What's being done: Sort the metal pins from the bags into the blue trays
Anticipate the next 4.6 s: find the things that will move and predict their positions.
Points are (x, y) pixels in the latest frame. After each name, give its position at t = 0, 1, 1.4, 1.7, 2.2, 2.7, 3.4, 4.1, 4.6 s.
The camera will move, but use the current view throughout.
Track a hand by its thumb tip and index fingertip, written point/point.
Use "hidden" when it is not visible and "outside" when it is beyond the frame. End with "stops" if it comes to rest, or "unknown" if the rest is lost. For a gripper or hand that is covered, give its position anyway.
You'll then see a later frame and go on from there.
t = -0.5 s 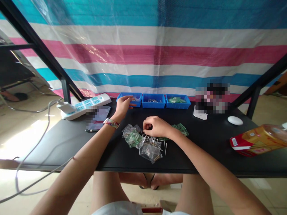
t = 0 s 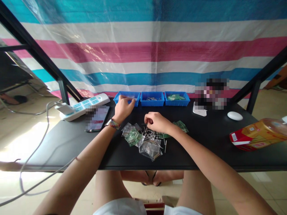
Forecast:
silver metal pin: (147, 124) (148, 107) (150, 106) (151, 107) (151, 107) (151, 105) hidden hidden hidden
left hand: (134, 100)/(134, 101) (144, 101)/(142, 109) (149, 106)/(146, 108) (149, 106)/(146, 108) (149, 107)/(146, 109) (149, 106)/(146, 106) (145, 107)/(146, 106) (145, 116)/(147, 117) (148, 114)/(147, 116)
right hand: (150, 124)/(147, 125) (151, 109)/(152, 108) (152, 106)/(154, 106) (152, 106)/(155, 106) (153, 106)/(155, 106) (153, 105)/(157, 105) (149, 127)/(145, 129) (151, 123)/(147, 121) (149, 116)/(149, 113)

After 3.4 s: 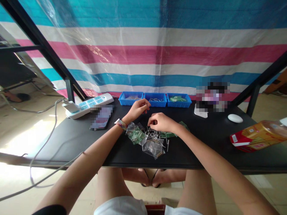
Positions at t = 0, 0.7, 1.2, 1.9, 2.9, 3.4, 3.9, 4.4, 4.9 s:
green bag of pins: (137, 136) (137, 136) (137, 136) (137, 136) (137, 136) (137, 136) (141, 130) (151, 110) (152, 109)
left hand: (149, 107)/(149, 107) (148, 116)/(150, 117) (152, 114)/(150, 116) (151, 114)/(149, 116) (149, 111)/(147, 110) (144, 105)/(145, 106) (146, 107)/(146, 108) (150, 113)/(147, 113) (146, 103)/(146, 117)
right hand: (152, 126)/(148, 128) (153, 123)/(150, 121) (153, 116)/(152, 113) (153, 112)/(154, 112) (155, 109)/(158, 109) (142, 129)/(138, 126) (143, 133)/(136, 128) (150, 112)/(152, 112) (152, 109)/(153, 110)

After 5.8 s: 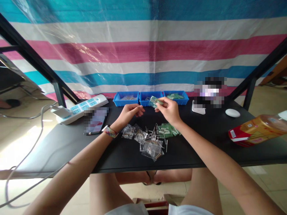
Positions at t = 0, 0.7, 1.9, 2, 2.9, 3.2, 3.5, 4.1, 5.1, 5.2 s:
green bag of pins: (155, 102) (170, 97) hidden hidden hidden hidden hidden hidden hidden hidden
green bag of pins: (182, 126) (182, 126) (182, 126) (182, 126) (181, 116) (169, 106) (158, 105) (158, 109) (175, 95) (175, 95)
small clear plastic bag: (129, 132) (129, 132) (143, 132) (143, 132) (148, 128) stops
left hand: (143, 107)/(144, 113) (144, 112)/(145, 115) (156, 120)/(158, 119) (158, 126)/(164, 121) (168, 142)/(171, 128) (163, 111)/(161, 113) (158, 106)/(154, 109) (155, 105)/(156, 114) (150, 106)/(151, 108) (150, 107)/(151, 109)
right hand: (156, 102)/(156, 102) (169, 99)/(169, 91) (144, 146)/(140, 136) (152, 141)/(146, 136) (185, 112)/(181, 110) (173, 103)/(172, 101) (160, 104)/(160, 103) (157, 109)/(156, 110) (173, 100)/(176, 98) (173, 100)/(177, 98)

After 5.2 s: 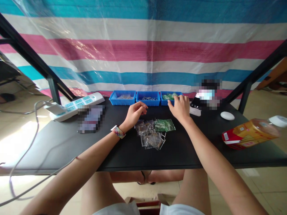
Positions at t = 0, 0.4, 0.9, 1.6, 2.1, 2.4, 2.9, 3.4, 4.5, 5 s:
green bag of pins: (166, 125) (166, 125) (165, 123) (155, 111) (153, 109) (154, 108) (164, 99) (171, 96) (172, 97) hidden
green bag of pins: hidden hidden hidden (164, 120) (164, 120) (164, 120) (164, 120) (164, 120) (155, 113) (155, 109)
left hand: (146, 107)/(147, 109) (153, 119)/(156, 119) (154, 121)/(156, 119) (155, 113)/(151, 113) (146, 102)/(151, 116) (150, 107)/(150, 109) (148, 106)/(149, 108) (148, 108)/(148, 110) (155, 114)/(153, 111) (150, 104)/(147, 117)
right hand: (170, 101)/(174, 99) (160, 118)/(166, 119) (162, 123)/(165, 120) (158, 107)/(158, 106) (156, 108)/(157, 107) (158, 108)/(155, 103) (164, 100)/(165, 99) (171, 101)/(173, 97) (156, 108)/(160, 109) (154, 110)/(157, 109)

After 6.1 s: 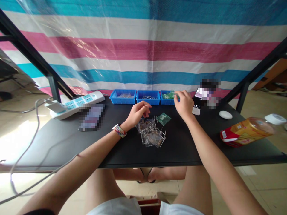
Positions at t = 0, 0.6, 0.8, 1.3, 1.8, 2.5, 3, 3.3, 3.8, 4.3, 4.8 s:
green bag of pins: (164, 119) (164, 119) (162, 121) (162, 110) (155, 111) (153, 106) (169, 95) (171, 95) hidden hidden hidden
silver metal pin: hidden hidden hidden hidden hidden hidden hidden hidden (157, 120) (154, 108) (152, 108)
left hand: (149, 106)/(150, 108) (151, 110)/(151, 112) (151, 110)/(151, 112) (152, 108)/(152, 112) (151, 106)/(147, 113) (154, 110)/(150, 115) (149, 111)/(151, 112) (150, 117)/(154, 118) (147, 114)/(151, 115) (151, 109)/(152, 115) (152, 109)/(150, 111)
right hand: (177, 96)/(174, 94) (160, 115)/(166, 115) (159, 120)/(163, 116) (160, 107)/(161, 102) (154, 109)/(156, 108) (154, 108)/(156, 105) (164, 101)/(165, 98) (162, 108)/(157, 110) (159, 118)/(157, 119) (157, 109)/(159, 108) (153, 108)/(155, 109)

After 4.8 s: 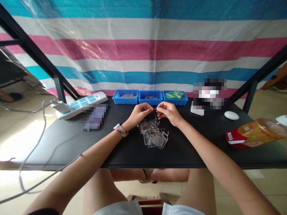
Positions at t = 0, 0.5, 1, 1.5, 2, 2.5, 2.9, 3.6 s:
silver metal pin: (155, 109) (154, 108) (155, 95) hidden hidden hidden hidden hidden
small clear plastic bag: (152, 124) (152, 124) (152, 124) (150, 124) (150, 117) (151, 110) (151, 110) (127, 94)
left hand: (154, 109)/(152, 112) (152, 108)/(150, 111) (146, 104)/(146, 105) (146, 106)/(147, 106) (148, 106)/(149, 108) (155, 109)/(148, 115) (151, 104)/(151, 115) (123, 92)/(126, 93)
right hand: (155, 109)/(158, 109) (155, 109)/(158, 109) (158, 101)/(158, 98) (151, 124)/(151, 121) (151, 118)/(151, 113) (153, 110)/(155, 110) (154, 109)/(153, 109) (145, 133)/(142, 127)

